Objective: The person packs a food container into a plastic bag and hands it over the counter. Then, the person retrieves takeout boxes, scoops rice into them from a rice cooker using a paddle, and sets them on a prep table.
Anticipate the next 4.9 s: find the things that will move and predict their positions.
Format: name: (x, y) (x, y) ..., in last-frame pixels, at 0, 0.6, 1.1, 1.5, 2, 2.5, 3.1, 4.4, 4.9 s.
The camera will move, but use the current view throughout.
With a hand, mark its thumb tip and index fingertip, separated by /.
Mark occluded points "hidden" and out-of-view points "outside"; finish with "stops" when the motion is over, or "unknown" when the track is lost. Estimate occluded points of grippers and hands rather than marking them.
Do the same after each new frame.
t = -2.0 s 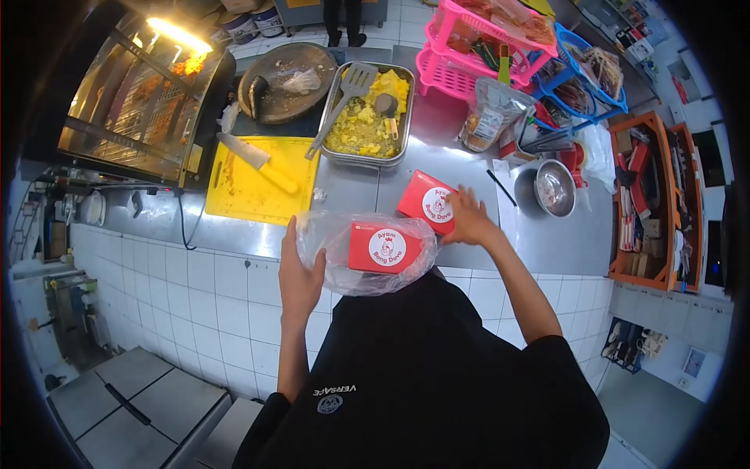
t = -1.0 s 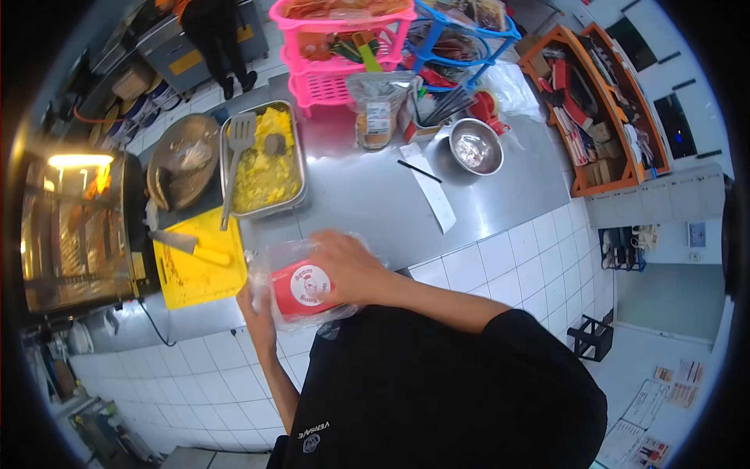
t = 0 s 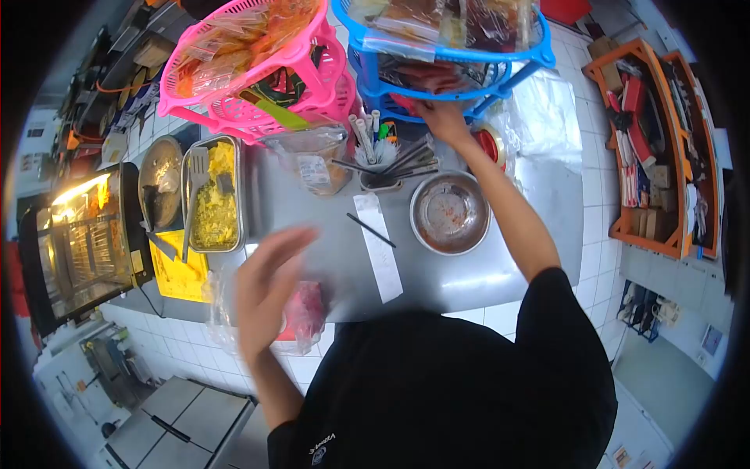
red packet of disposable gloves: (405, 106) (447, 119) (455, 123) (453, 125) stops
clear disposable plastic gloves: hidden hidden (423, 118) (427, 118) (436, 136) (439, 142) (442, 143) (432, 171) (444, 169)
left hand: (300, 263)/(303, 232) (420, 114)/(390, 103) (430, 138)/(412, 104) (432, 133)/(422, 107) (439, 142)/(436, 120) (444, 152)/(435, 129) (451, 153)/(438, 127) (442, 153)/(437, 137) (440, 150)/(441, 124)
right hand: (415, 103)/(419, 102) (466, 139)/(463, 126) (437, 119)/(435, 112) (438, 123)/(439, 119) (445, 125)/(449, 125) (444, 134)/(443, 128) (441, 136)/(445, 138) stops

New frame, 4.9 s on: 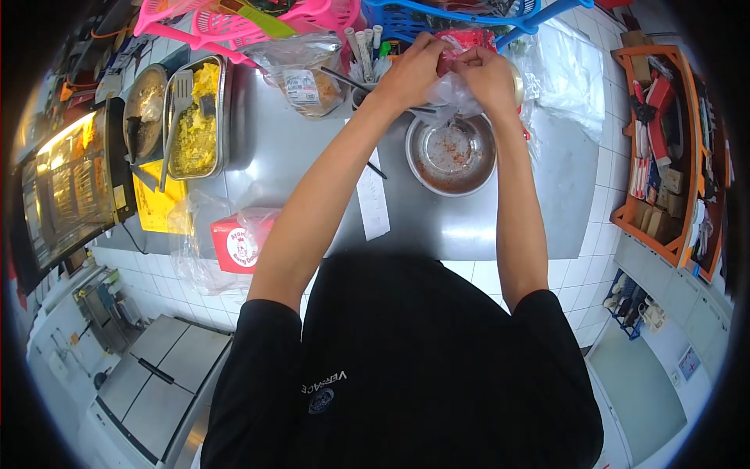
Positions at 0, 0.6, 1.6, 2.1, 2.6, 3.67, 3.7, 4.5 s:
clear plastic carrier bag: (220, 240) (220, 240) (236, 254) (205, 258) (210, 249) (208, 254) (202, 258) (248, 237)
red packet of disposable gloves: (464, 49) (466, 47) (445, 59) stops
clear disposable plastic gloves: (451, 96) (526, 117) (178, 259) (178, 247) (164, 251) hidden hidden hidden
long white paper receipt: (373, 199) (373, 199) (373, 199) (373, 199) (373, 199) (198, 216) (196, 250) (276, 223)
left hand: (449, 73)/(453, 46) (447, 68)/(442, 39) (148, 274)/(156, 279) (136, 263)/(140, 257) (136, 260)/(139, 250) (144, 265)/(145, 254) (143, 265)/(144, 253) (246, 260)/(218, 240)
right hand: (454, 64)/(458, 62) (570, 79)/(560, 71) (207, 238)/(205, 236) (214, 241)/(216, 235) (200, 259)/(202, 254) (159, 271)/(159, 253) (158, 288)/(157, 270) (312, 277)/(318, 275)

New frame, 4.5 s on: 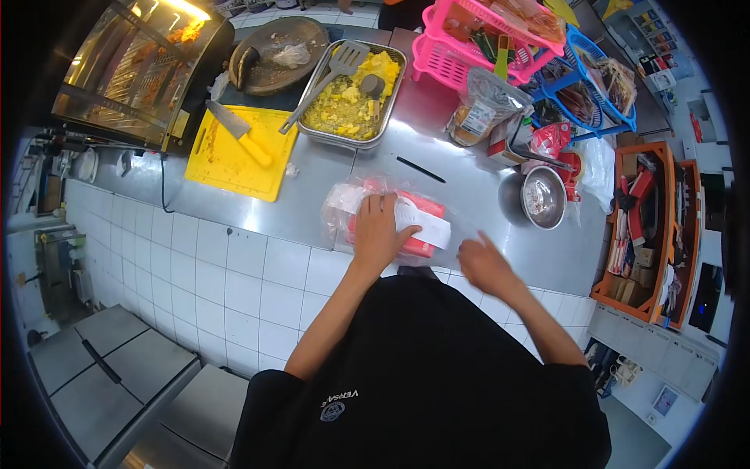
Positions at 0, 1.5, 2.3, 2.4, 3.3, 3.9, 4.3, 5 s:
red takeout box with round logo: (401, 220) (401, 220) (401, 220) (401, 220) (401, 220) (428, 203) (433, 211) (435, 204)
clear plastic carrier bag: (387, 218) (392, 225) (399, 217) (403, 215) (454, 232) (470, 202) (460, 209) (443, 206)
long white paper receipt: (404, 218) (421, 232) (421, 232) (421, 232) (421, 232) (381, 196) (402, 214) (454, 208)
left hand: (415, 230)/(396, 199) (415, 251)/(409, 207) (424, 219)/(415, 208) (426, 221)/(421, 215) (465, 235)/(464, 229) (454, 150)/(446, 153) (471, 216)/(469, 217) (450, 205)/(447, 196)
right hand: (465, 263)/(465, 264) (447, 207)/(445, 211) (413, 260)/(420, 230) (417, 242)/(428, 213) (441, 222)/(447, 220) (522, 214)/(498, 170) (494, 209)/(494, 226) (565, 164)/(565, 161)

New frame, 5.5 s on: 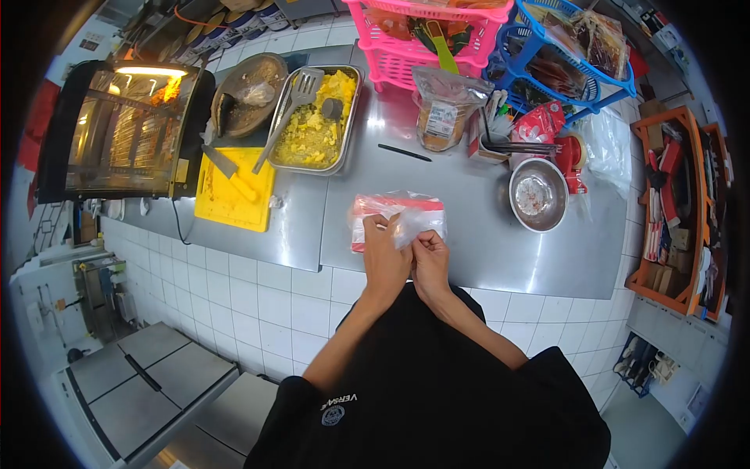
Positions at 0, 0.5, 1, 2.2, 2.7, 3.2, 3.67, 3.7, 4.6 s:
red takeout box with round logo: (398, 222) (398, 222) (398, 222) (398, 222) (398, 222) (398, 222) (452, 274) (467, 284) (628, 369)
clear plastic carrier bag: (398, 222) (395, 222) (395, 220) (396, 223) (396, 219) (391, 213) (458, 271) (472, 279) (622, 371)
long white paper receipt: (422, 222) (422, 222) hidden hidden hidden hidden (454, 263) (470, 273) (631, 366)
left hand: (405, 235)/(399, 215) (400, 220)/(400, 221) (400, 219)/(400, 220) (396, 233)/(394, 223) (405, 226)/(399, 220) (412, 223)/(404, 218) (417, 258)/(422, 230) (441, 268)/(446, 235) (662, 369)/(665, 357)
right hand: (412, 237)/(411, 239) (420, 227)/(421, 228) (412, 223)/(412, 217) (410, 222)/(407, 214) (430, 211)/(429, 214) (415, 245)/(420, 230) (522, 320)/(518, 311) (541, 330)/(533, 323) (644, 414)/(645, 404)

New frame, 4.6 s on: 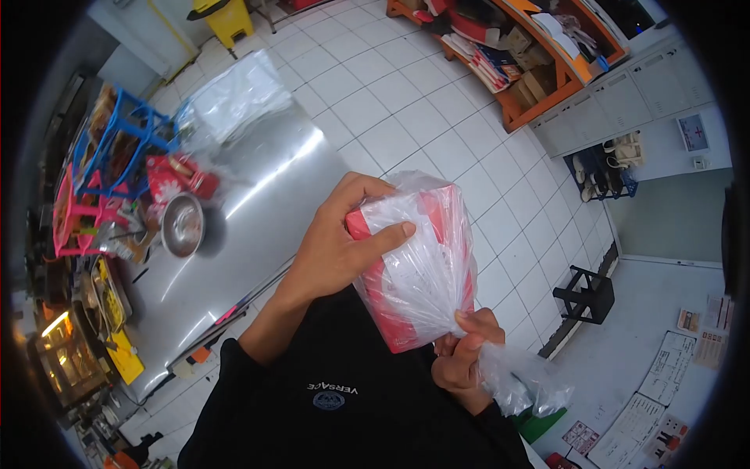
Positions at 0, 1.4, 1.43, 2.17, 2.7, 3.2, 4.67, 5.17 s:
red takeout box with round logo: (410, 267) (520, 35) (518, 32) outside outside stops
clear plastic carrier bag: (422, 272) (526, 35) (524, 32) outside outside stops
long white paper receipt: (412, 260) (517, 31) (515, 29) outside outside stops
left hand: (406, 231)/(394, 204) outside/(518, 0) outside outside stops
right hand: (469, 347)/(458, 321) (554, 9)/(551, 12) (552, 6)/(548, 9) outside outside outside outside outside

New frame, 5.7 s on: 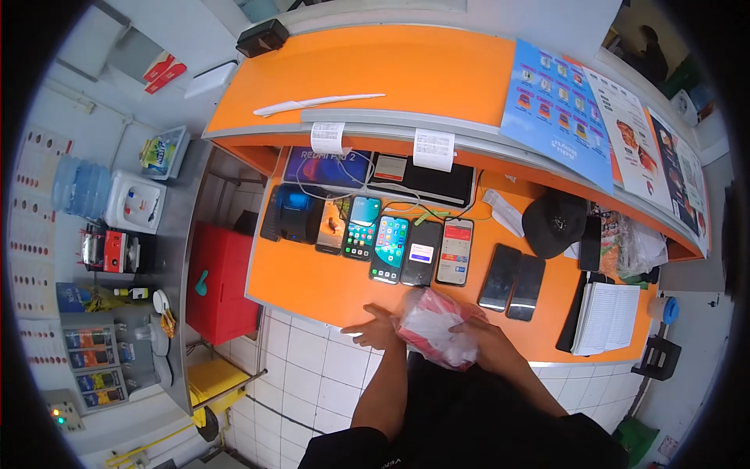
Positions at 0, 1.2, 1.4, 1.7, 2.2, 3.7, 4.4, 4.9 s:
red takeout box with round logo: (438, 328) (520, 366) (643, 341) hidden (682, 137) (671, 119) hidden hidden
red takeout box with round logo: hidden hidden hidden (724, 249) (681, 159) hidden hidden hidden
clear plastic carrier bag: (438, 328) (527, 366) (649, 343) hidden (685, 138) (672, 119) hidden hidden
long white paper receipt: (436, 329) (520, 352) (629, 322) hidden (683, 118) hidden hidden hidden
left hand: (365, 304)/(342, 332) (376, 382)/(367, 374) (392, 377)/(391, 376) (457, 359)/(452, 357) (459, 379)/(455, 381) (387, 371)/(389, 371) (381, 369)/(384, 370) (435, 378)/(433, 377)
right hand: (465, 350)/(457, 331) (558, 379)/(563, 367) (686, 354)/(688, 333) unknown

